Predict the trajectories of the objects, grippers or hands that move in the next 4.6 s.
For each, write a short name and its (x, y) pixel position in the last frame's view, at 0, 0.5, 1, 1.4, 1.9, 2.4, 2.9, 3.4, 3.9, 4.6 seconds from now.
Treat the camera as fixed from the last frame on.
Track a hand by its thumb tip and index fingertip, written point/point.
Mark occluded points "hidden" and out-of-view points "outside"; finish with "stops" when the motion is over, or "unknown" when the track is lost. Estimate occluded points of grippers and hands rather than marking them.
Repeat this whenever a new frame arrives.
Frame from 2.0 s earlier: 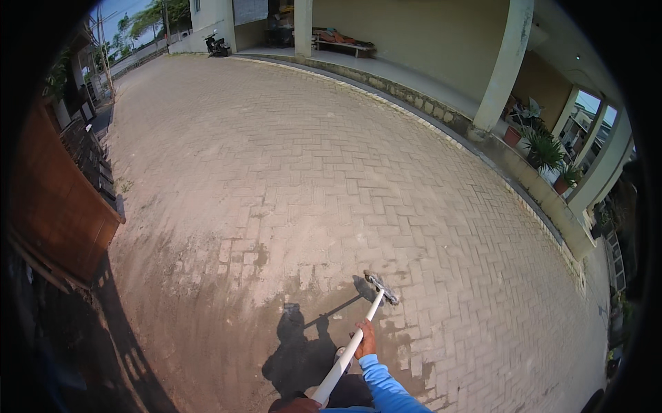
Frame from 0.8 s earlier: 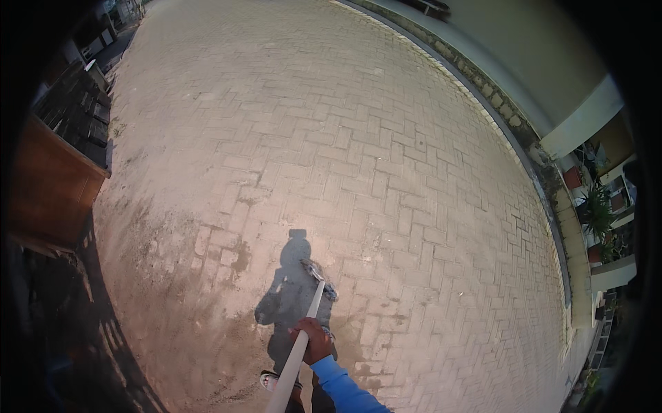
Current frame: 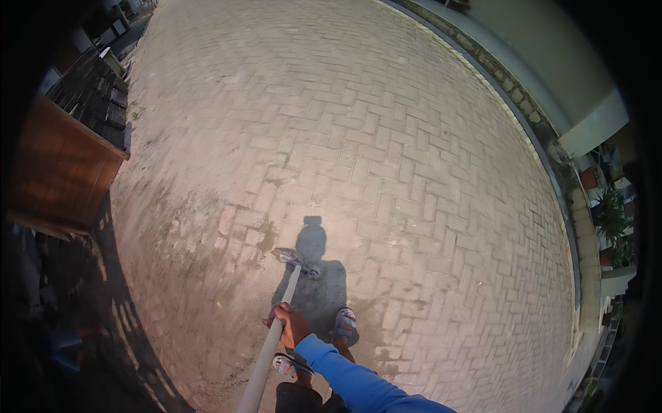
broom with white pipe handle: (275, 332) (229, 369) (288, 360) (276, 391) (272, 390) (292, 374) (325, 366) outside outside outside
right hand: (273, 313)/(275, 312) (241, 344)/(244, 342) (295, 326)/(300, 322) (268, 363)/(275, 360) (263, 354)/(267, 356) (277, 340)/(283, 342) (311, 326)/(316, 327) (232, 383)/(238, 384) (273, 379)/(278, 377) (265, 395)/(272, 397)

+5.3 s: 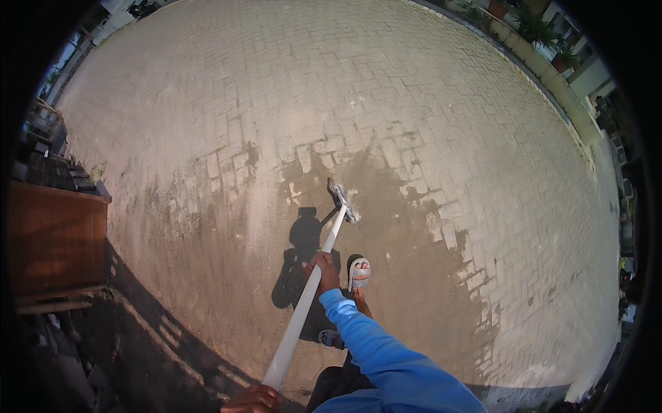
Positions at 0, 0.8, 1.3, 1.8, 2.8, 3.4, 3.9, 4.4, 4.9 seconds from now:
broom with white pipe handle: (306, 298) (297, 352) (273, 407) (290, 322) (268, 404) outside outside outside (359, 396)
left hand: outside outside outside (273, 402)/(275, 411) outside outside outside (385, 390)/(383, 384) (371, 383)/(366, 378)
right hand: (301, 272)/(309, 274) (299, 308)/(308, 305) (272, 384)/(276, 382) (290, 301)/(295, 299) (278, 366)/(282, 363) (279, 392)/(279, 390) (304, 405)/(310, 394) outside outside

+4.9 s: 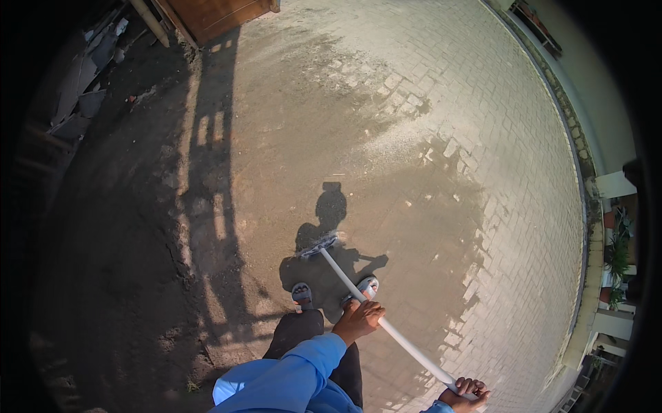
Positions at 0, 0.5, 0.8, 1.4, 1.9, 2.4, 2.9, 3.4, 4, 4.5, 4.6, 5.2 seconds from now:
broom with white pipe handle: (383, 322) (319, 333) (386, 330) (355, 335) (279, 318) (429, 318) (328, 280) (398, 301) (356, 300) (326, 295) (398, 312) (376, 288)
left hand: (380, 325)/(383, 316) (311, 333)/(314, 324) (392, 339)/(395, 334) (363, 342)/(364, 335) (275, 315)/(274, 313) (429, 325)/(433, 321) (307, 284)/(311, 278) (393, 310)/(396, 303) (368, 314)/(371, 307) (326, 303)/(326, 296) (396, 325)/(401, 317) (350, 295)/(349, 290)
right hand: (491, 393)/(480, 387) (473, 382)/(459, 378) outside (524, 410)/(514, 411) (426, 326)/(403, 330) outside (455, 326)/(440, 330) (529, 377)/(521, 375) outside (501, 364)/(484, 363) outside (497, 351)/(484, 352)

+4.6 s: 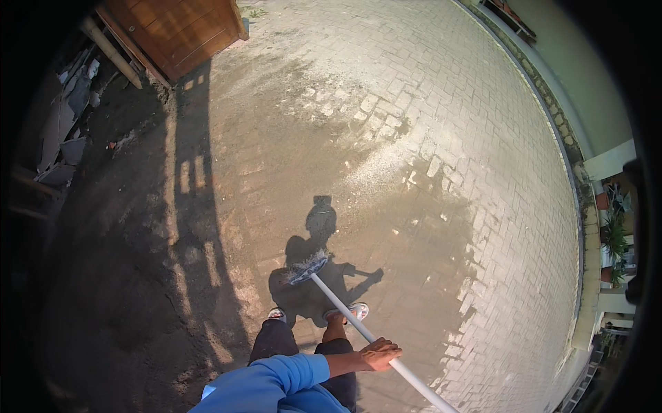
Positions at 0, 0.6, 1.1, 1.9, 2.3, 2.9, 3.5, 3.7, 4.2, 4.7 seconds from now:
broom with white pipe handle: (387, 356) (366, 334) (452, 320) (440, 292) (417, 304) (322, 302) (421, 322) (356, 309) (461, 251) (509, 179)
left hand: (388, 363)/(392, 356) (343, 337)/(343, 332) (439, 324)/(444, 320) (422, 303)/(425, 296) (384, 309)/(384, 303) (292, 310)/(289, 305) (418, 326)/(421, 321) (334, 314)/(333, 307) (422, 256)/(427, 249) (499, 189)/(504, 181)
right hand: outside (485, 378)/(473, 380) (534, 397)/(526, 398) (534, 351)/(527, 352) (520, 331)/(511, 330) (423, 296)/(414, 305) (545, 382)/(535, 381) (470, 322)/(460, 326) (543, 298)/(533, 292) (520, 200)/(514, 196)

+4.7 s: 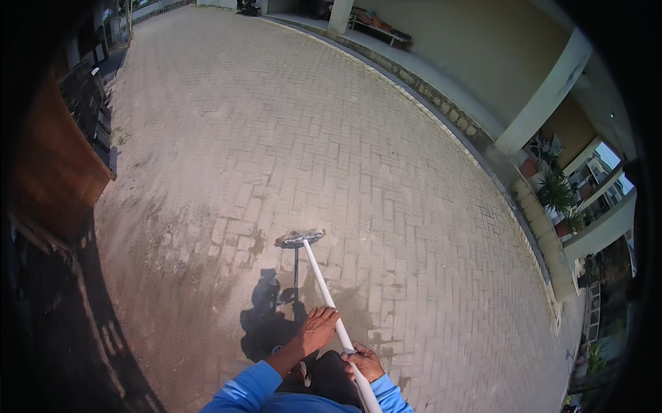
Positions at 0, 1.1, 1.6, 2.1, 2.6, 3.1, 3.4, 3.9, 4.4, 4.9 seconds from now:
broom with white pipe handle: (337, 322) (281, 225) (251, 295) (183, 342) (196, 368) (221, 360) (175, 403) (174, 405) outside (157, 409)
left hand: (330, 333)/(337, 319) (289, 185)/(276, 210) (232, 317)/(228, 329) outside/(148, 409) (169, 404)/outside outside outside outside unknown
right hand: (345, 356)/(343, 347) (277, 251)/(277, 258) (258, 304)/(267, 311) (202, 334)/(209, 341) (205, 370)/(214, 375) (239, 351)/(248, 353) (191, 393)/(199, 399) (200, 379)/(209, 381) (146, 411)/outside (178, 393)/(189, 394)

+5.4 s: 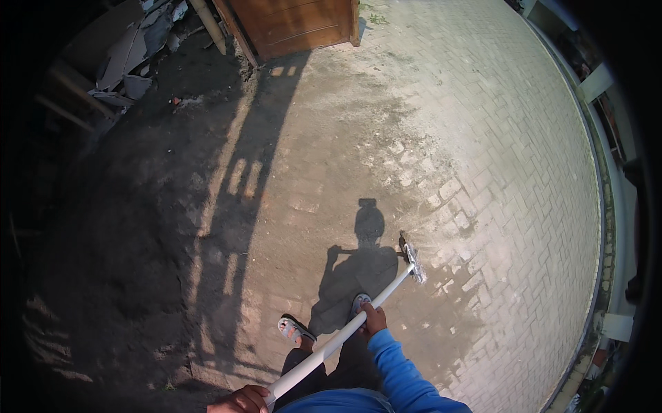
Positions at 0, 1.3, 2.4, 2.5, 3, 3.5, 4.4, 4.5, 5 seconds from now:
broom with white pipe handle: (349, 329) (179, 328) (314, 287) (341, 287) (235, 290) (237, 307) (329, 276) (383, 279) (501, 270)
left hand: outside (139, 375)/(140, 379) (240, 406)/(224, 406) outside (168, 335)/(171, 348) (129, 347)/(144, 361) (303, 356)/(286, 327) (388, 313)/(380, 280) (468, 278)/(477, 268)
right hand: (361, 303)/(362, 308) (187, 311)/(191, 317) (301, 271)/(301, 275) (331, 277)/(329, 283) (244, 279)/(248, 284) (283, 285)/(282, 288) (356, 248)/(360, 250) (382, 250)/(385, 248) (556, 301)/(560, 275)

